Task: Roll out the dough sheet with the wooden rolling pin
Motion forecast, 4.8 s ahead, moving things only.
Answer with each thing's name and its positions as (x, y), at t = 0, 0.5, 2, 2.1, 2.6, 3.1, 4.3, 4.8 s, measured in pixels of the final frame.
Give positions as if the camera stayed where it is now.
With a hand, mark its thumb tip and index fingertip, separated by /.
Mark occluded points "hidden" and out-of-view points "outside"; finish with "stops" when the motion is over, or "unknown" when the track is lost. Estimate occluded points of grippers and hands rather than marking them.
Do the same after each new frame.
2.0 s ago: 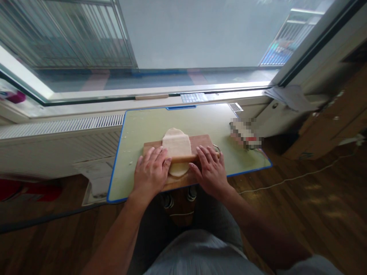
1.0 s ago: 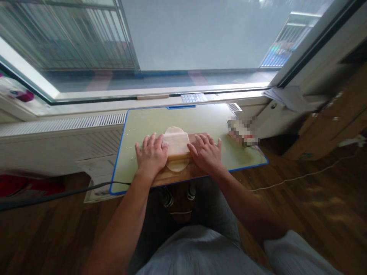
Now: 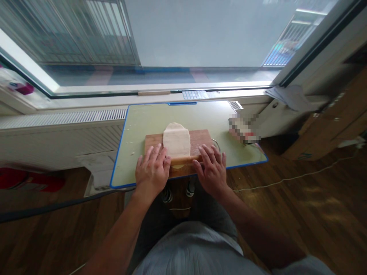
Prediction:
wooden rolling pin: (181, 160) (182, 165) (181, 154) (181, 156) (180, 158) (179, 151) (176, 138) (176, 132)
left hand: (169, 157)/(167, 147) (170, 168)/(168, 152) (171, 152)/(169, 143) (170, 155)/(168, 144) (169, 161)/(166, 147) (169, 148)/(168, 138) (166, 126)/(164, 125) (165, 116)/(163, 120)
right hand: (196, 161)/(198, 148) (199, 170)/(201, 154) (192, 152)/(195, 142) (193, 156)/(195, 144) (194, 160)/(193, 151) (189, 147)/(190, 139) (182, 133)/(187, 126) (182, 121)/(187, 120)

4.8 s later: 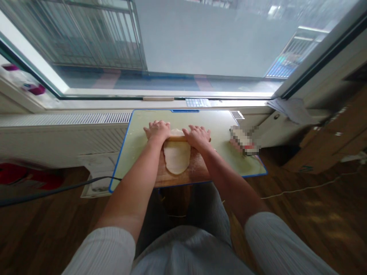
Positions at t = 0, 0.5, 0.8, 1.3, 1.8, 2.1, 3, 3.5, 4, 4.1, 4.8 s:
wooden rolling pin: (177, 138) (178, 143) (178, 148) (179, 154) (180, 159) (179, 160) (176, 156) (178, 166) (180, 173) (180, 172) (177, 155)
left hand: (168, 123)/(165, 126) (169, 133)/(168, 130) (170, 140)/(169, 136) (168, 152)/(168, 143) (167, 164)/(167, 151) (166, 167)/(166, 154) (164, 149)/(165, 143) (163, 168)/(163, 155) (163, 183)/(163, 166) (163, 182)/(163, 165) (166, 148)/(165, 141)
right hand: (184, 129)/(189, 127) (185, 138)/(188, 135) (186, 146)/(191, 137) (186, 161)/(191, 147) (185, 175)/(192, 157) (186, 177)/(192, 160) (189, 152)/(193, 145) (190, 171)/(196, 157) (190, 187)/(199, 169) (190, 185)/(198, 168) (187, 152)/(194, 143)

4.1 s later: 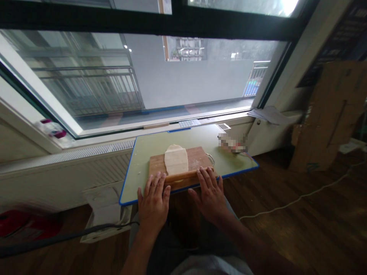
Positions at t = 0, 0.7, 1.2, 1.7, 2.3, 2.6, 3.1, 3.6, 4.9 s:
wooden rolling pin: (181, 176) (177, 165) (175, 158) (176, 158) (178, 164) (180, 171) (181, 175) (181, 176) (176, 155)
left hand: (167, 188)/(165, 174) (167, 160)/(165, 155) (167, 148)/(165, 147) (168, 151)/(167, 148) (168, 161)/(168, 157) (169, 173)/(168, 165) (170, 186)/(169, 173) (170, 187)/(169, 175) (169, 143)/(167, 144)
right hand: (192, 188)/(196, 171) (184, 159)/(190, 152) (181, 148)/(186, 146) (184, 150)/(187, 148) (186, 159)/(189, 153) (189, 173)/(193, 161) (192, 190)/(195, 169) (191, 190)/(196, 171) (178, 143)/(185, 142)

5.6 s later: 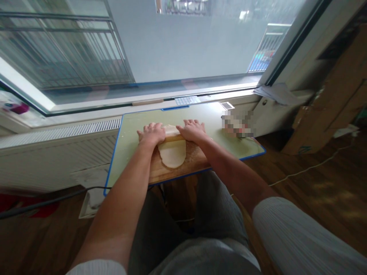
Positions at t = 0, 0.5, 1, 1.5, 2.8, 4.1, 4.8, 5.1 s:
wooden rolling pin: (173, 138) (174, 143) (175, 154) (177, 160) (174, 147) (174, 139) (175, 141) (176, 144)
left hand: (164, 127)/(162, 125) (165, 136)/(162, 132) (166, 158)/(163, 146) (169, 174)/(163, 157) (165, 142)/(162, 136) (163, 129)/(161, 130) (164, 134)/(162, 132) (165, 139)/(162, 135)
right hand: (177, 126)/(183, 122) (182, 135)/(186, 132) (187, 155)/(190, 142) (188, 175)/(193, 153) (181, 140)/(186, 132) (179, 128)/(183, 125) (182, 134)/(187, 129) (183, 141)/(189, 131)

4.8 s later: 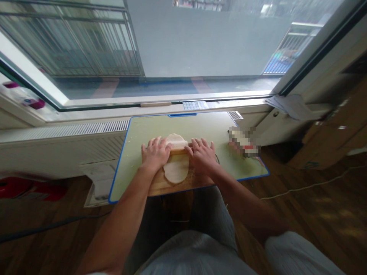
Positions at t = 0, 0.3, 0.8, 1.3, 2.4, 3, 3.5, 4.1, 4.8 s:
wooden rolling pin: (178, 152) (180, 155) (177, 145) (177, 152) (179, 157) (177, 147) (178, 148) (178, 157) (178, 165)
left hand: (169, 145)/(167, 141) (170, 151)/(167, 144) (168, 132)/(166, 131) (169, 144)/(167, 139) (170, 155)/(167, 146) (170, 137)/(167, 135) (170, 138)/(168, 135) (170, 153)/(168, 145) (170, 174)/(168, 158)
right hand: (186, 147)/(191, 140) (187, 154)/(193, 143) (183, 135)/(188, 132) (186, 145)/(191, 140) (187, 159)/(194, 146) (183, 138)/(188, 136) (185, 140)/(189, 136) (189, 156)/(193, 145) (190, 177)/(196, 159)

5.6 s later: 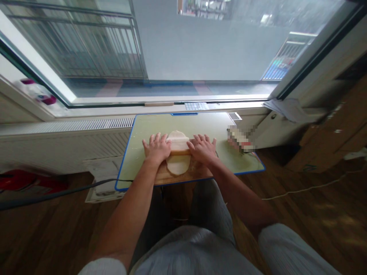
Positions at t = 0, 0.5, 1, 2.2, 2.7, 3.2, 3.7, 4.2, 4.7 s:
wooden rolling pin: (179, 152) (180, 157) (180, 164) (180, 172) (180, 162) (179, 153) (180, 153) (180, 160) (181, 169)
left hand: (169, 141)/(167, 136) (169, 148)/(168, 141) (170, 161)/(167, 150) (168, 178)/(166, 165) (171, 160)/(168, 149) (170, 142)/(168, 138) (171, 142)/(168, 138) (171, 158)/(168, 149) (171, 178)/(167, 162)
right hand: (189, 142)/(194, 135) (190, 149)/(195, 141) (193, 164)/(197, 151) (196, 181)/(199, 165) (192, 161)/(196, 150) (188, 143)/(193, 137) (191, 142)/(193, 138) (193, 161)/(197, 149) (195, 181)/(200, 164)

